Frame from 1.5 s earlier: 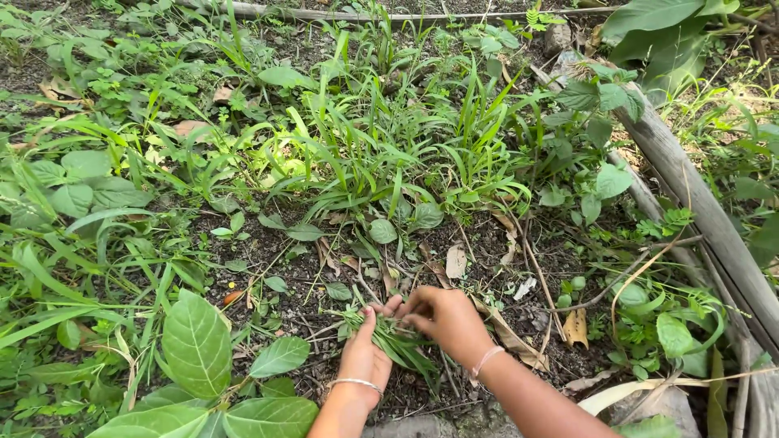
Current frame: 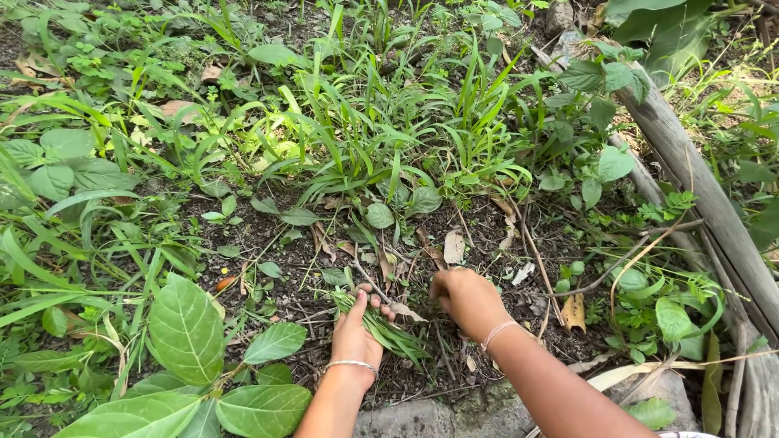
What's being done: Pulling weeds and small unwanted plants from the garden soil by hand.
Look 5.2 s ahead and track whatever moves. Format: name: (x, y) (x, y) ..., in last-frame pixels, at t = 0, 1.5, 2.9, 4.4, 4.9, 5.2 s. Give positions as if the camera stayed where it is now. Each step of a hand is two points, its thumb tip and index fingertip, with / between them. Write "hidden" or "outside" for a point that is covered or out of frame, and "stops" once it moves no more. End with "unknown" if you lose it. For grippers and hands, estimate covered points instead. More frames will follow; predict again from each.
left hand: (360, 293)/(368, 290) (364, 295)/(373, 291) (356, 290)/(350, 275) (376, 292)/(379, 291) (362, 290)/(368, 285) (367, 291)/(373, 289)
right hand: (443, 301)/(438, 300) (438, 284)/(444, 285) (460, 278)/(458, 279) (410, 306)/(405, 285) (431, 297)/(422, 292) (428, 299)/(422, 297)

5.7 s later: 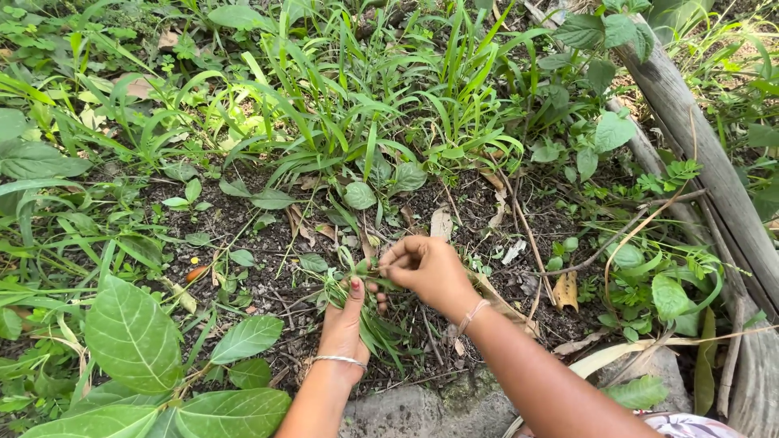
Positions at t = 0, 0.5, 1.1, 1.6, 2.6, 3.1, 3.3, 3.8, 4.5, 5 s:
bunch of green weeds: (360, 302) (357, 309) (355, 310) (360, 301) (354, 314) (364, 303) (364, 304) (358, 318) (357, 331) (361, 318)
left hand: (355, 280)/(367, 271) (337, 276)/(354, 281) (337, 276)/(355, 282) (363, 277)/(373, 267) (327, 281)/(341, 292) (372, 282)/(381, 276) (371, 278)/(375, 281) (358, 289)/(360, 293) (355, 304)/(364, 304) (356, 288)/(365, 290)
right hand: (392, 272)/(388, 267) (421, 282)/(411, 277) (414, 284)/(419, 281) (385, 278)/(387, 277) (420, 302)/(418, 303) (377, 294)/(376, 282) (384, 284)/(377, 273) (509, 249)/(499, 238) (552, 244)/(546, 233) (558, 262)/(552, 252)

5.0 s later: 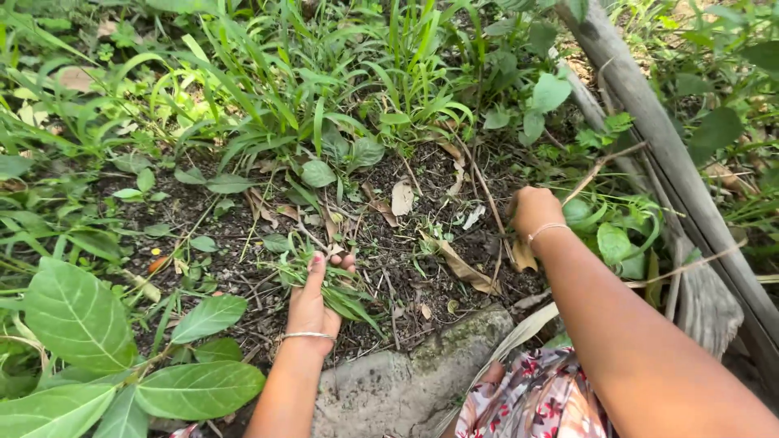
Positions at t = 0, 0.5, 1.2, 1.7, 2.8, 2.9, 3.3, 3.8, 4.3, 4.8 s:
bunch of green weeds: (324, 285) (331, 284) (345, 278) (346, 282) (331, 278) stops
left hand: (316, 256)/(326, 259) (322, 254)/(333, 251) (346, 254)/(345, 256) (333, 253)/(347, 248) (311, 250)/(326, 246) (310, 249)/(326, 244) (307, 248)/(330, 246) (314, 246)/(331, 248) stops
right hand: (515, 220)/(509, 211) (517, 219)/(515, 209) (398, 213)/(396, 202) (357, 263)/(350, 252) (440, 185)/(444, 163) (431, 178)/(441, 156) (330, 267)/(322, 237) (387, 198)/(379, 186) (423, 195)/(419, 173) (410, 177)/(417, 156)

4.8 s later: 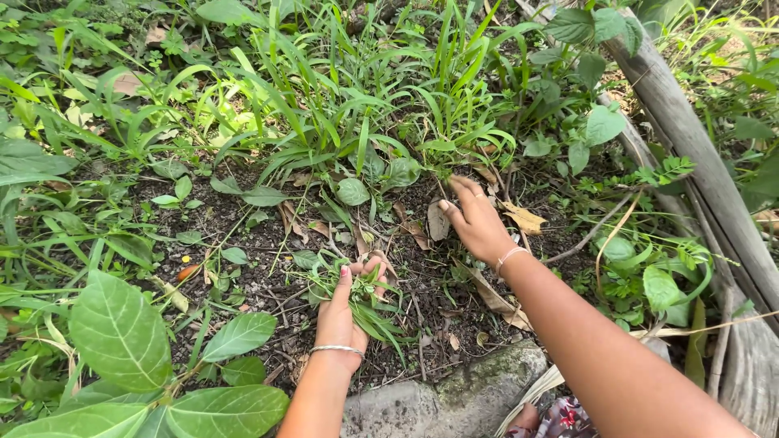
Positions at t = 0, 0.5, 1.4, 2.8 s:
left hand: (343, 268)/(359, 270) (324, 268)/(351, 267) (338, 268)/(355, 265) (350, 277)/(368, 273)
right hand: (444, 203)/(452, 181) (354, 308)/(340, 268) (424, 218)/(428, 185) (417, 237)/(412, 236)

